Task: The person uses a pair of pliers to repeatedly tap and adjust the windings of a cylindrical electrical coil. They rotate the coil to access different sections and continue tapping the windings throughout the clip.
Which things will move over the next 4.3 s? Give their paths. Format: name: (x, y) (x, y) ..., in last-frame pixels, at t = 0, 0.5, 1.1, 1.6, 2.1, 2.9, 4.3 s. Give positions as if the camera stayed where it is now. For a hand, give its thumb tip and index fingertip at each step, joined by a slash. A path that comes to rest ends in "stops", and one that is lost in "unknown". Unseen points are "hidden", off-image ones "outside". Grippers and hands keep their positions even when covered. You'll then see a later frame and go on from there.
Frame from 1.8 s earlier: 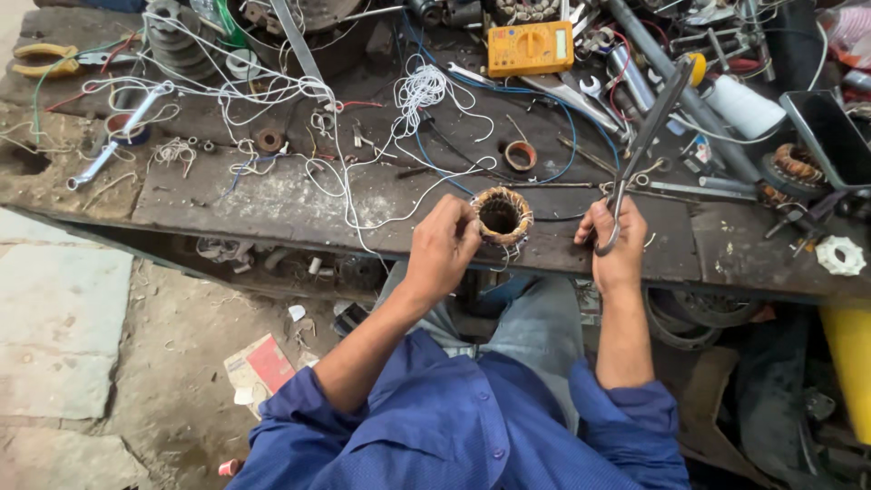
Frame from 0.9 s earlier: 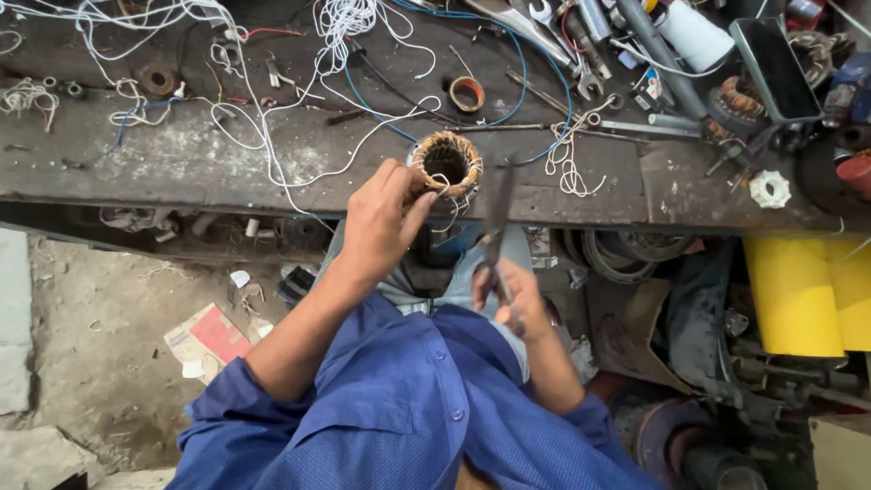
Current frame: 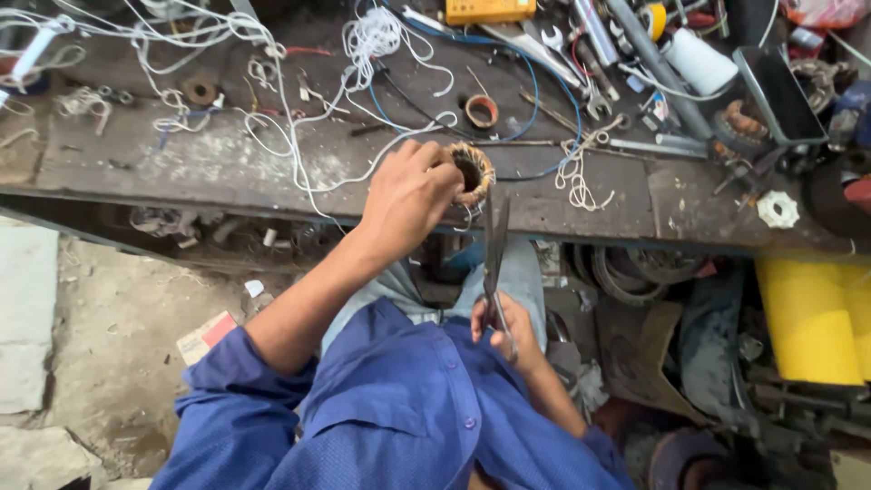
cylindrical copper-wound stator coil: (465, 174) (457, 177) (456, 190) (457, 189) (459, 183) stops
large metal scissors: (493, 279) (486, 281) (507, 257) (496, 274) (486, 281) (473, 286) (607, 98)
left hand: (457, 189)/(458, 181) (470, 120)/(474, 86) (475, 229)/(442, 157) (429, 214)/(424, 202) (435, 204)/(429, 201) (429, 203)/(422, 203) (437, 206)/(428, 200)
right hand: (499, 340)/(475, 312) (497, 347)/(474, 315) (516, 323)/(487, 301) (500, 340)/(477, 312) (487, 343)/(470, 318) (477, 349)/(464, 323) (589, 142)/(568, 148)

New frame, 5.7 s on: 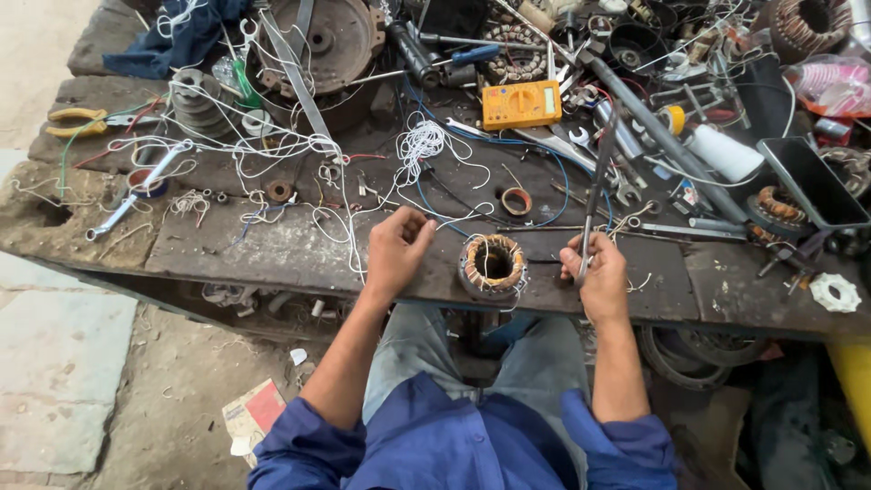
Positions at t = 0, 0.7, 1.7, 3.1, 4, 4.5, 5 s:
large metal scissors: (595, 197) (595, 185) (578, 193) (554, 200) (551, 204) (549, 197) (547, 211)
left hand: (429, 221)/(421, 224) (453, 267)/(430, 266) (458, 278)/(431, 269) (464, 287)/(454, 278) (470, 299)/(457, 297) stops
right hand: (562, 248)/(569, 243) (575, 243)/(576, 244) (565, 240)/(563, 245) (552, 243)/(553, 245) stops

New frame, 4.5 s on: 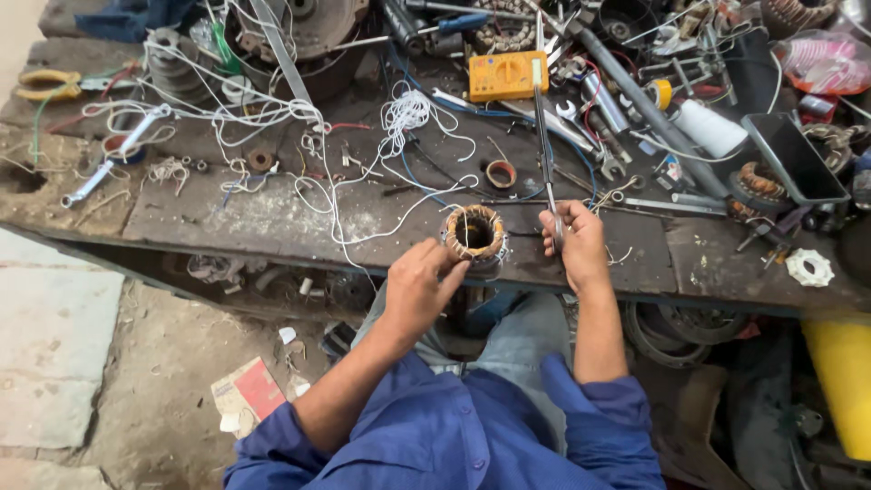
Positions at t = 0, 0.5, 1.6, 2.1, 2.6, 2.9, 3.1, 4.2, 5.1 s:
large metal scissors: (546, 166) (543, 181) (539, 200) (531, 226) (566, 213) (598, 195) (593, 206) (554, 183) (545, 183)
left hand: (466, 263)/(452, 263) (461, 262)/(451, 265) (461, 255)/(462, 223) (409, 222)/(399, 200) (452, 240)/(440, 202) (467, 285)/(478, 209) (471, 284)/(488, 222) (296, 222)/(402, 213) (343, 408)/(388, 393)
right hand: (543, 213)/(548, 216) (543, 220)/(547, 220) (539, 250)/(542, 247) (524, 285)/(529, 275) (552, 266)/(557, 255) (574, 253)/(581, 245) (570, 259)/(581, 251) (546, 237)/(556, 231) (541, 231)/(548, 224)

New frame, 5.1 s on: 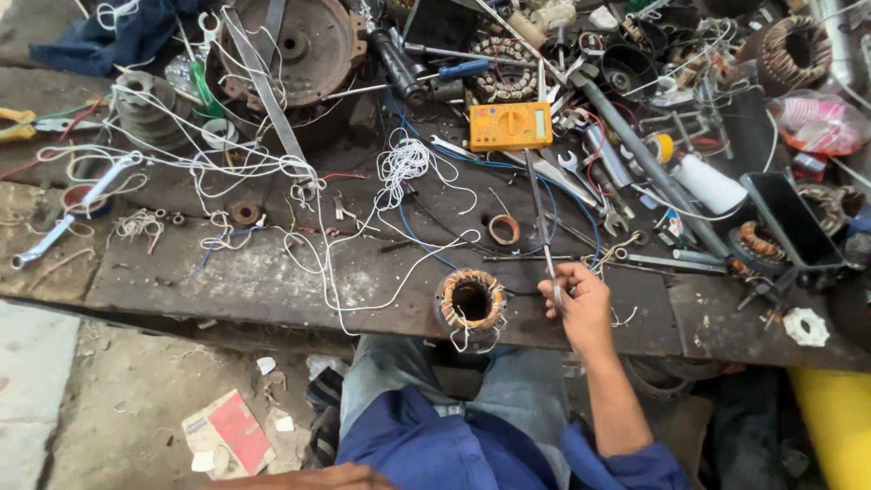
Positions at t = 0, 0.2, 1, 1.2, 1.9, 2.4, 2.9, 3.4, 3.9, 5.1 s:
cylindrical copper-wound stator coil: (471, 302) (471, 302) (471, 302) (471, 302) (465, 296) (471, 298) (474, 294) (468, 287) (471, 284) (468, 291)
large metal scissors: (543, 231) (543, 232) (531, 234) (531, 233) (526, 231) (530, 232) (535, 227) (529, 226) (527, 222) (519, 237)
left hand: outside/(388, 483) outside/(408, 471) outside outside/(540, 460) (454, 338)/(444, 265) (458, 329)/(444, 283) (458, 317)/(448, 313) (450, 310)/(449, 300) (446, 308)/(451, 299) (442, 309)/(438, 307)

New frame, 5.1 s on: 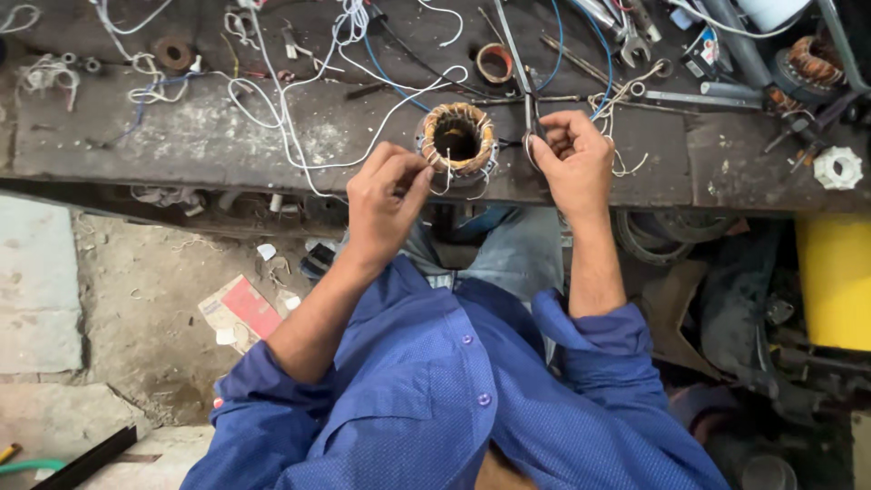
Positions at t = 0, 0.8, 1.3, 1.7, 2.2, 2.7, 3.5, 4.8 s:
cylindrical copper-wound stator coil: (457, 142) (455, 137) (456, 141) (456, 133) (454, 122) (454, 122) (455, 138) (452, 133)
left hand: (428, 171)/(423, 168) (420, 164)/(415, 158) (431, 174)/(422, 169) (429, 171)/(420, 168) (451, 211)/(458, 168) (452, 216)/(448, 90) (436, 173)/(446, 150) (425, 162)/(419, 152)

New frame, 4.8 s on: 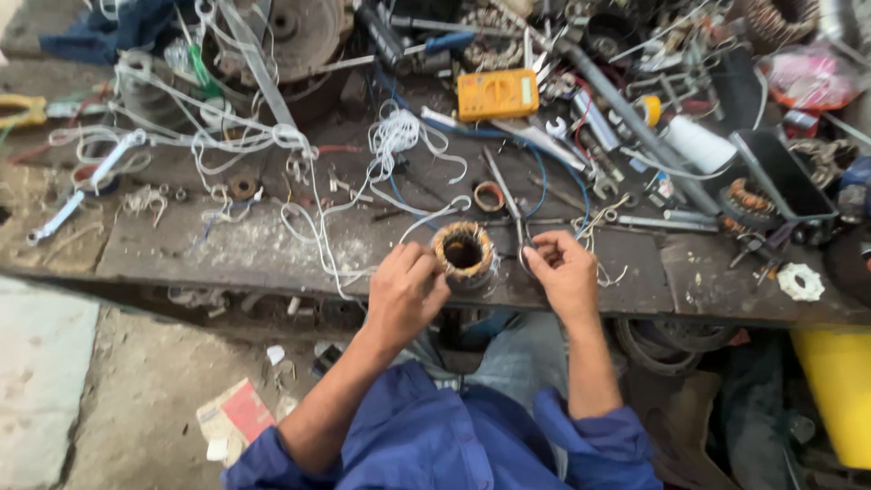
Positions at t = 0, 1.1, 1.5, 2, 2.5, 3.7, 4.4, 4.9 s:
left hand: (442, 276)/(438, 268) (436, 278)/(431, 268) (445, 275)/(435, 266) (454, 276)/(448, 273) (453, 278)/(444, 276) (453, 283)/(454, 240) (423, 263)/(418, 249) (443, 265)/(442, 257)

